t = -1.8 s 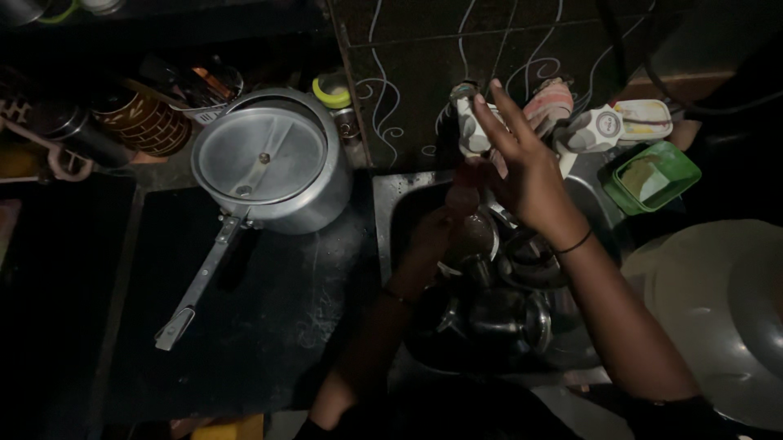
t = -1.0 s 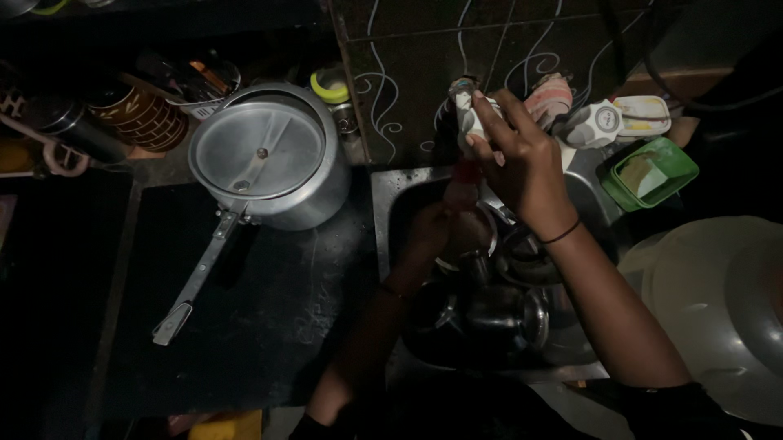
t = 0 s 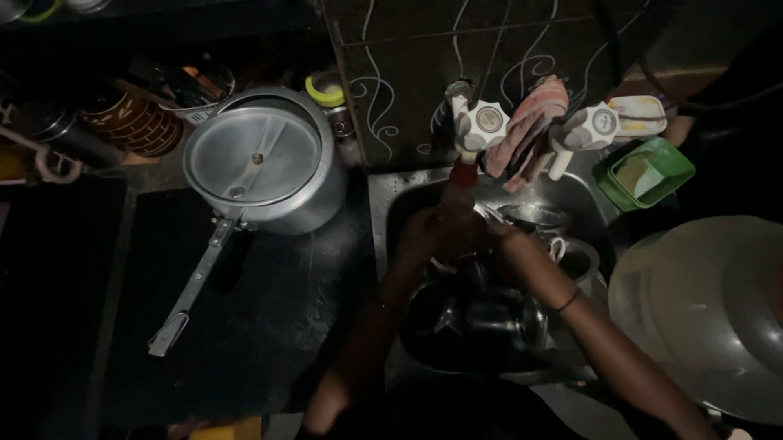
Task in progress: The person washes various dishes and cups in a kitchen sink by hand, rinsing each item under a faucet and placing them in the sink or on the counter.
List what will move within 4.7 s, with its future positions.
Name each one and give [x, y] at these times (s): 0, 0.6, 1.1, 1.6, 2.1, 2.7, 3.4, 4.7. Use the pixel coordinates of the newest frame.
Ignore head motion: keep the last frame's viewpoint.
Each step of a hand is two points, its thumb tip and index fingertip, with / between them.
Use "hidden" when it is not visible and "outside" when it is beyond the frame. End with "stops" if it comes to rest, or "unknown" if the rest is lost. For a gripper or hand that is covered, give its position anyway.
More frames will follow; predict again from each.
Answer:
left hand: [443, 223]/[443, 218] [434, 210]/[444, 188] [449, 206]/[456, 198] [457, 204]/[464, 203] [452, 221]/[451, 225] [450, 228]/[451, 225] [448, 234]/[460, 221] [294, 308]/[287, 297]
right hand: [499, 240]/[487, 226] [462, 235]/[453, 224] [452, 238]/[445, 224] [459, 226]/[454, 228] [500, 217]/[513, 213] [460, 143]/[473, 102] [507, 168]/[500, 163] [483, 230]/[474, 203]

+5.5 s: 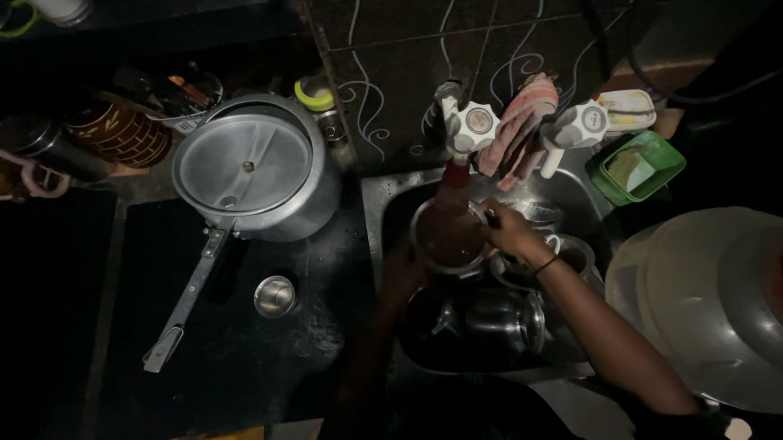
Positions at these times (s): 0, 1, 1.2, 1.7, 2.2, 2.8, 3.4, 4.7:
wide-rimmed steel bowl: [449, 236] [442, 234] [442, 234] [439, 233] [437, 232] [432, 228] [433, 226] [438, 220]
left hand: [427, 242]/[419, 234] [419, 231]/[405, 214] [418, 230]/[404, 214] [418, 224]/[404, 217] [411, 221]/[399, 207] [415, 215]/[407, 197] [420, 209]/[408, 196] [433, 189]/[414, 198]
right hand: [478, 228]/[479, 211] [483, 226]/[470, 223] [480, 223]/[467, 221] [476, 220]/[468, 221] [467, 216]/[466, 227] [461, 211]/[456, 224] [461, 213]/[455, 225] [454, 215]/[448, 223]

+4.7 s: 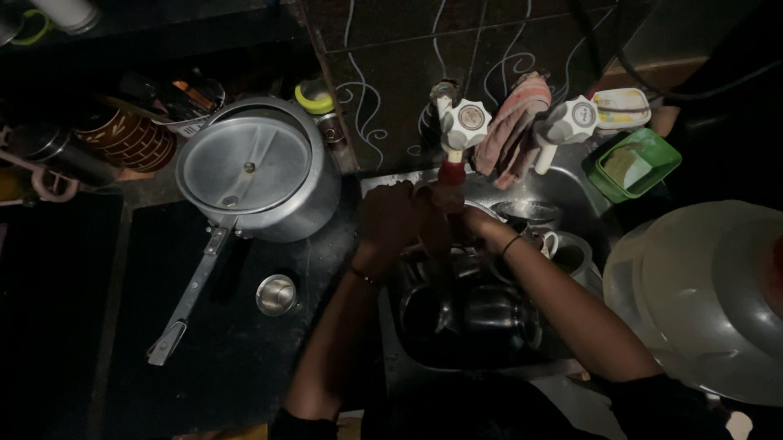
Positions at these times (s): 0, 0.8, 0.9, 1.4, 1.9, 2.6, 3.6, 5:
wide-rimmed steel bowl: [433, 220] [431, 223] [431, 223] [430, 225] [404, 231] [427, 219] [435, 224] [430, 219]
left hand: [427, 189]/[409, 198] [431, 199]/[410, 206] [433, 197]/[411, 206] [429, 218]/[415, 214] [381, 216]/[373, 218] [407, 224]/[402, 214] [422, 206]/[416, 189] [409, 204]/[414, 189]
right hand: [451, 215]/[444, 224] [444, 225]/[439, 232] [443, 223]/[437, 229] [436, 231]/[436, 240] [444, 210]/[435, 209] [468, 234]/[451, 225] [465, 274]/[454, 268] [465, 250]/[457, 247]

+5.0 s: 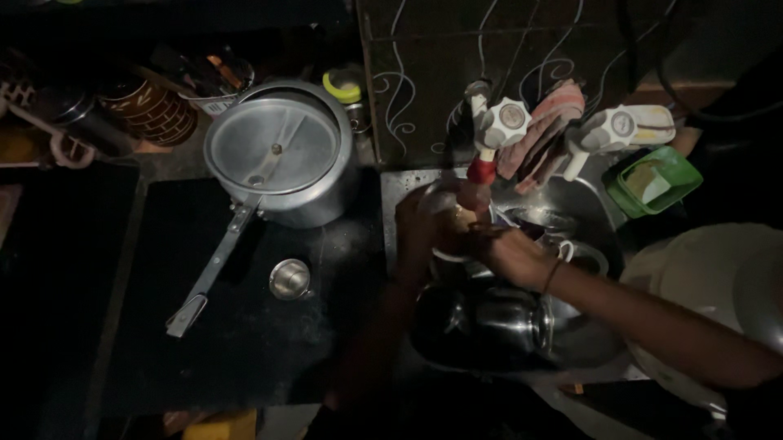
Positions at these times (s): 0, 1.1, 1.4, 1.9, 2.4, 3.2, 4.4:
wide-rimmed steel bowl: [454, 220] [452, 226] [412, 228] [366, 249] [354, 257] [341, 335] [324, 332]
steel tumbler: [481, 264] [481, 264] [481, 264] hidden hidden [452, 222] hidden
left hand: [436, 203]/[441, 189] [445, 209]/[439, 195] [403, 207]/[393, 198] [341, 245]/[336, 229] [344, 262]/[317, 247] [305, 333]/[299, 315] [469, 210]/[476, 208]
right hand: [486, 254]/[478, 251] [503, 236]/[498, 234] [490, 248]/[482, 241] [482, 273]/[483, 269] [482, 251]/[476, 239] [458, 233]/[452, 223] [450, 235]/[451, 225]

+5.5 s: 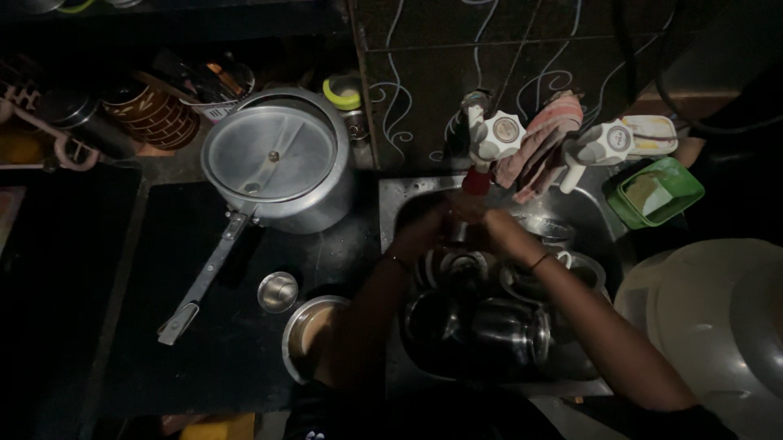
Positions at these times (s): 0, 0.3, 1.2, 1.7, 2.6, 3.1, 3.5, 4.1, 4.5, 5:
left hand: [457, 209]/[468, 217] [463, 218]/[470, 220] [468, 222]/[477, 220] [468, 230]/[471, 225] [463, 224]/[471, 227] [469, 220]/[479, 219] [471, 219]/[481, 217] [473, 218]/[481, 217] [480, 218]/[488, 214] [461, 217]/[468, 215]
right hand: [469, 220]/[457, 209] [526, 207]/[529, 201] [494, 165]/[478, 134] [500, 166]/[478, 142] [475, 158]/[492, 111] [472, 157]/[491, 105] [479, 167]/[502, 101] [466, 229]/[461, 230] [472, 205]/[463, 205] [469, 229]/[461, 224]

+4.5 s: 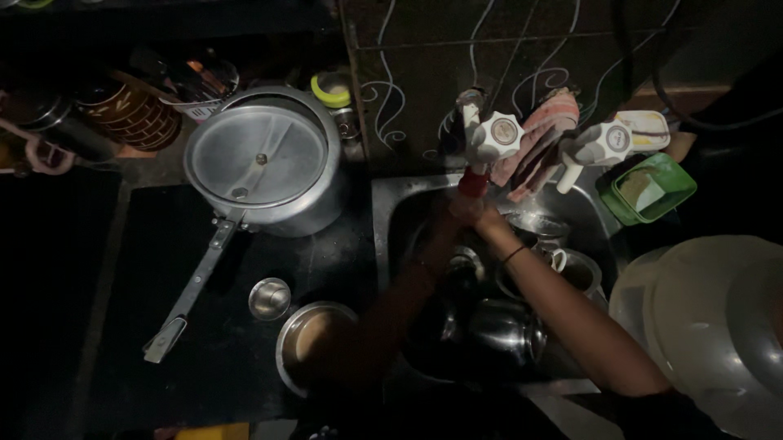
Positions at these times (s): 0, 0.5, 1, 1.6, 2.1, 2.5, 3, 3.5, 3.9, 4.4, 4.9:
steel tumbler: [451, 226] [451, 222] [421, 243] [436, 208] [451, 222] [447, 233] [443, 248] [460, 231] [446, 232] [418, 256] [278, 371]
left hand: [473, 214]/[480, 210] [454, 214]/[460, 212] [434, 212]/[436, 203] [438, 215]/[428, 203] [439, 220]/[446, 209] [443, 217]/[452, 213] [447, 215]/[460, 209] [446, 222]/[440, 208] [432, 221]/[435, 210] [413, 245]/[409, 245] [277, 369]/[271, 368]
right hand: [464, 201]/[455, 201] [462, 225]/[453, 221] [451, 269]/[438, 264] [464, 223]/[459, 217] [458, 219]/[447, 207] [447, 243]/[439, 218] [464, 241]/[448, 203] [471, 223]/[461, 211] [476, 208]/[455, 209] [454, 279]/[448, 264] [462, 269]/[466, 259]

